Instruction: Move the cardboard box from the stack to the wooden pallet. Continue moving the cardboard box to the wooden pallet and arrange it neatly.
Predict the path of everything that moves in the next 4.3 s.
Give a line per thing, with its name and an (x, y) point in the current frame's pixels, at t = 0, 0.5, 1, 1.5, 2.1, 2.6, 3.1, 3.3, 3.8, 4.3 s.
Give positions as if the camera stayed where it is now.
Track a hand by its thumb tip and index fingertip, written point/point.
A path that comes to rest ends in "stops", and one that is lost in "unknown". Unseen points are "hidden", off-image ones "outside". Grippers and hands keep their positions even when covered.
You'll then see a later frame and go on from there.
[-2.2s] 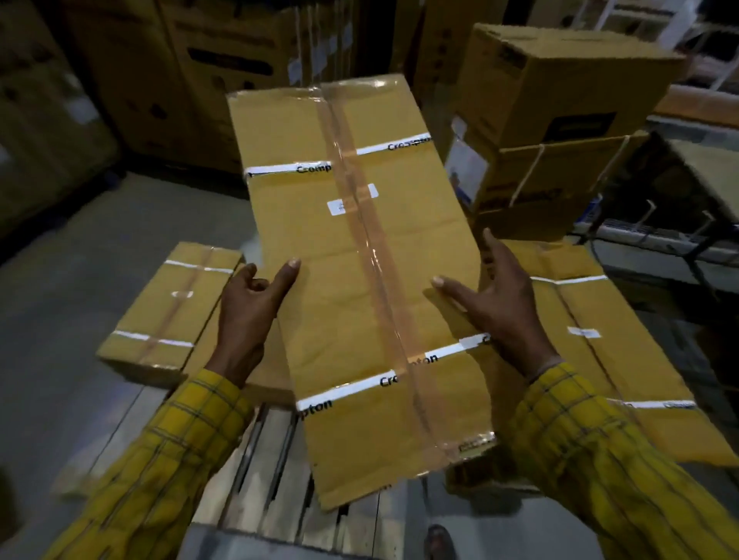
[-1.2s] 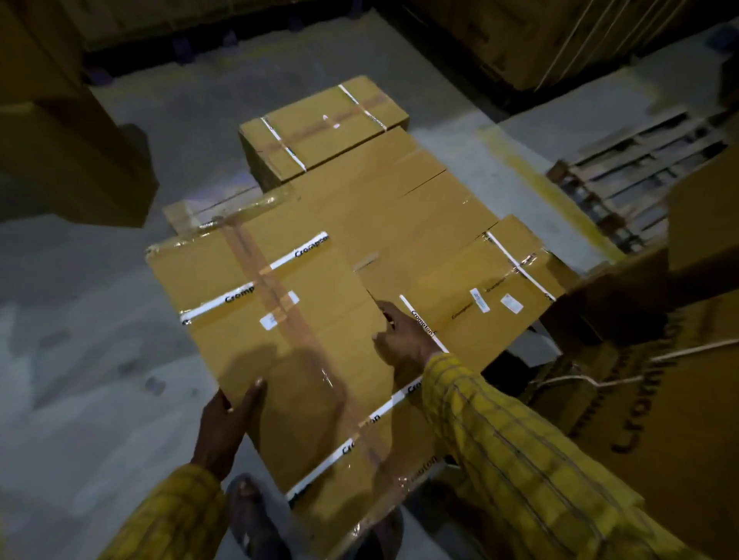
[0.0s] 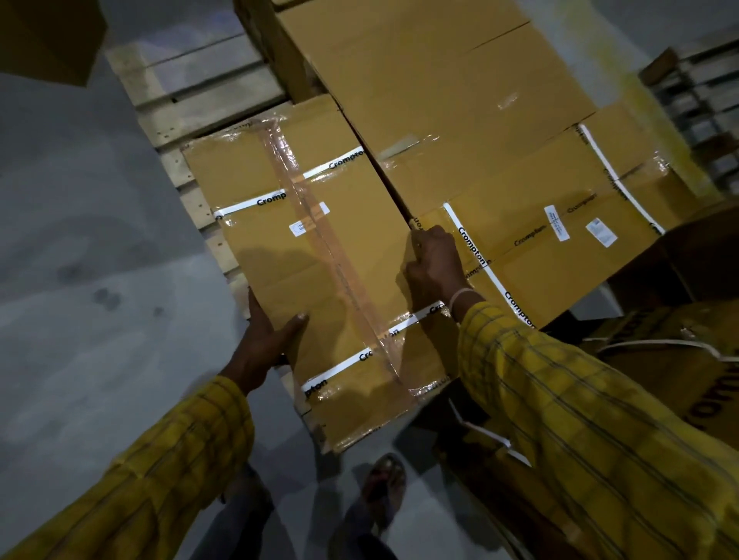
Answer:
Crompton box with brown tape and white straps: (333, 268) (336, 268) (335, 269) (337, 270) (332, 267) (228, 112) stops
left hand: (306, 312)/(267, 279) (313, 316)/(274, 280) (315, 318)/(266, 284) (320, 315)/(264, 284) (262, 320)/(251, 258) outside unknown
right hand: (410, 269)/(416, 239) (422, 277)/(440, 248) (413, 276)/(438, 247) (399, 276)/(434, 243) (350, 269)/(390, 225) (105, 90)/(186, 35) outside unknown

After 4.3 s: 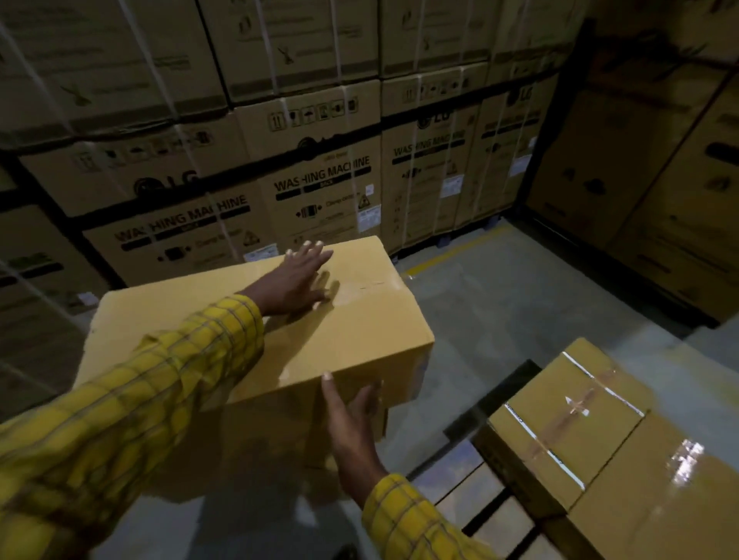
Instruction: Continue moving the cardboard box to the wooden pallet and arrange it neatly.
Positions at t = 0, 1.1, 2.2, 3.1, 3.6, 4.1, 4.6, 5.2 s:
plain cardboard box with clear tape: (260, 335) (479, 313) (507, 488) (501, 509) (509, 517) (514, 515) (530, 536) (532, 538)
left hand: (326, 292)/(328, 248) (529, 223)/(480, 203) (485, 509)/(473, 497) (456, 522)/(457, 531) (479, 457)/(462, 420) (478, 455)/(466, 419) (479, 473)/(474, 436) (471, 476)/(476, 443)
right hand: (323, 377)/(377, 379) (581, 317)/(565, 334) (533, 446)/(542, 435) (515, 499)/(540, 481) (550, 547)/(599, 553) outside outside outside

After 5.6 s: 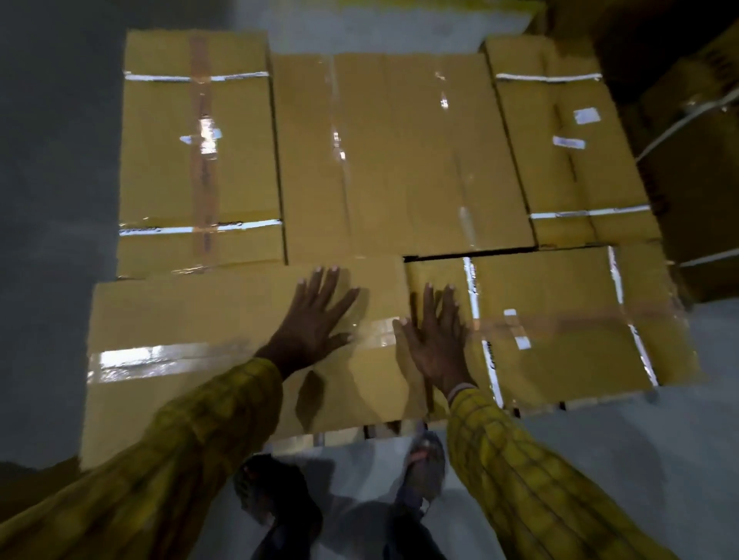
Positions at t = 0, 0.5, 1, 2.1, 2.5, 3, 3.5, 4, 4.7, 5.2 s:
left hand: (354, 334)/(353, 289) (429, 283)/(427, 251) (432, 284)/(426, 252) (280, 281)/(271, 257) (311, 274)/(298, 240) (417, 245)/(403, 200) (449, 251)/(425, 217) (629, 245)/(554, 163) outside unknown
right hand: (403, 320)/(429, 286) (453, 371)/(491, 353) (454, 359)/(489, 343) (315, 261)/(324, 245) (339, 265)/(367, 231) (483, 234)/(510, 199) (497, 261)/(514, 224) outside outside outside

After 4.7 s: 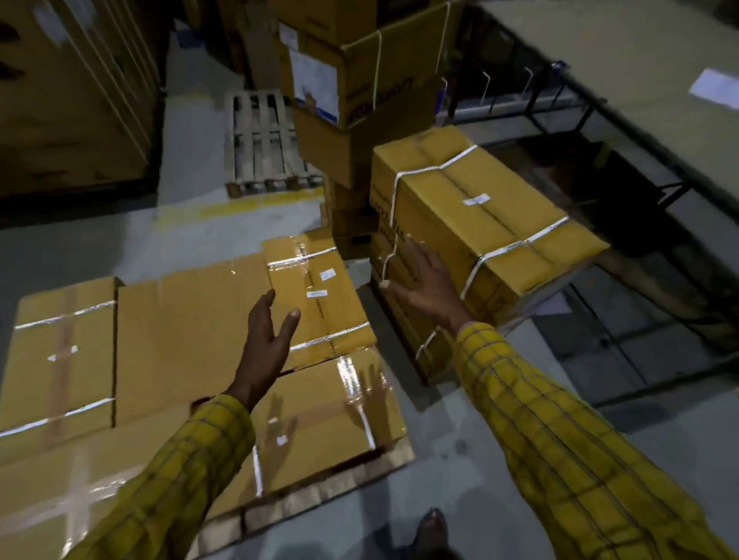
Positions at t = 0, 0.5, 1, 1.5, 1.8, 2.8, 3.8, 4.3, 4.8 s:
strapped Crompton box with dented end: (479, 214) (479, 214) (479, 214) (479, 215) (463, 218) (280, 373) (298, 406) (295, 408) (296, 415)
left hand: (294, 313)/(272, 289) (397, 234)/(370, 215) (455, 190)/(423, 186) (469, 213)/(444, 204) (457, 225)/(429, 221) (295, 401)/(251, 444) (330, 426)/(301, 453) (330, 422)/(300, 466) (346, 374)/(309, 396)
right hand: (386, 283)/(409, 238) (458, 216)/(476, 177) (489, 180)/(497, 151) (505, 188)/(511, 183) (490, 180)/(491, 166) (280, 330)/(271, 319) (305, 358)/(281, 350) (311, 355)/(291, 337) (334, 331)/(315, 310)

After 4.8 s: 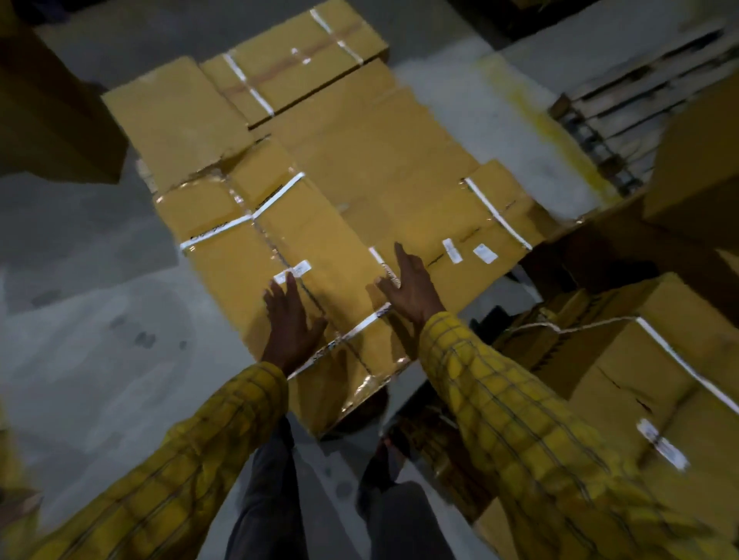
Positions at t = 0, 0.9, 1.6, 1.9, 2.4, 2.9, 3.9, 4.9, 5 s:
strapped Crompton box with dented end: (298, 283) (351, 314) stops
strapped Crompton box with torn top: (658, 439) (683, 480) outside outside outside outside outside (92, 29) (90, 29)
left hand: (325, 316)/(285, 279) (624, 411)/(602, 360) (638, 406)/(613, 331) (444, 335)/(416, 219) outside outside (38, 27)/(16, 11) (84, 76)/(76, 70) (88, 80)/(74, 68)
right hand: (378, 279)/(401, 244) (684, 470)/outside outside (738, 383)/outside (276, 69)/outside outside (148, 16)/outside (187, 66)/(190, 36) (186, 65)/(189, 36)

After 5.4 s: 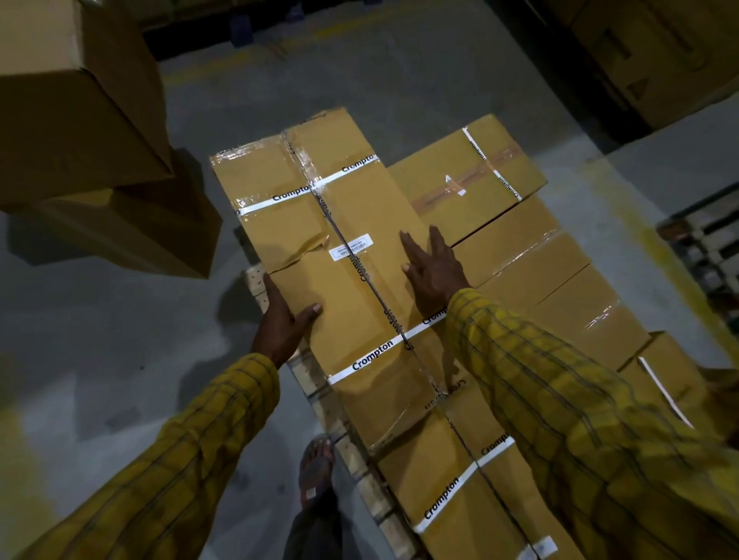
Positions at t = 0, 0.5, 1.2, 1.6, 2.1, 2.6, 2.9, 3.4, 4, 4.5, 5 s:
strapped Crompton box with torn top: (361, 271) (350, 261) (314, 233) stops
left hand: (324, 301)/(274, 264) (353, 355)/(304, 298) outside outside outside outside outside outside outside outside outside
right hand: (406, 265)/(406, 232) (446, 323)/(453, 288) outside outside outside outside outside outside outside outside outside

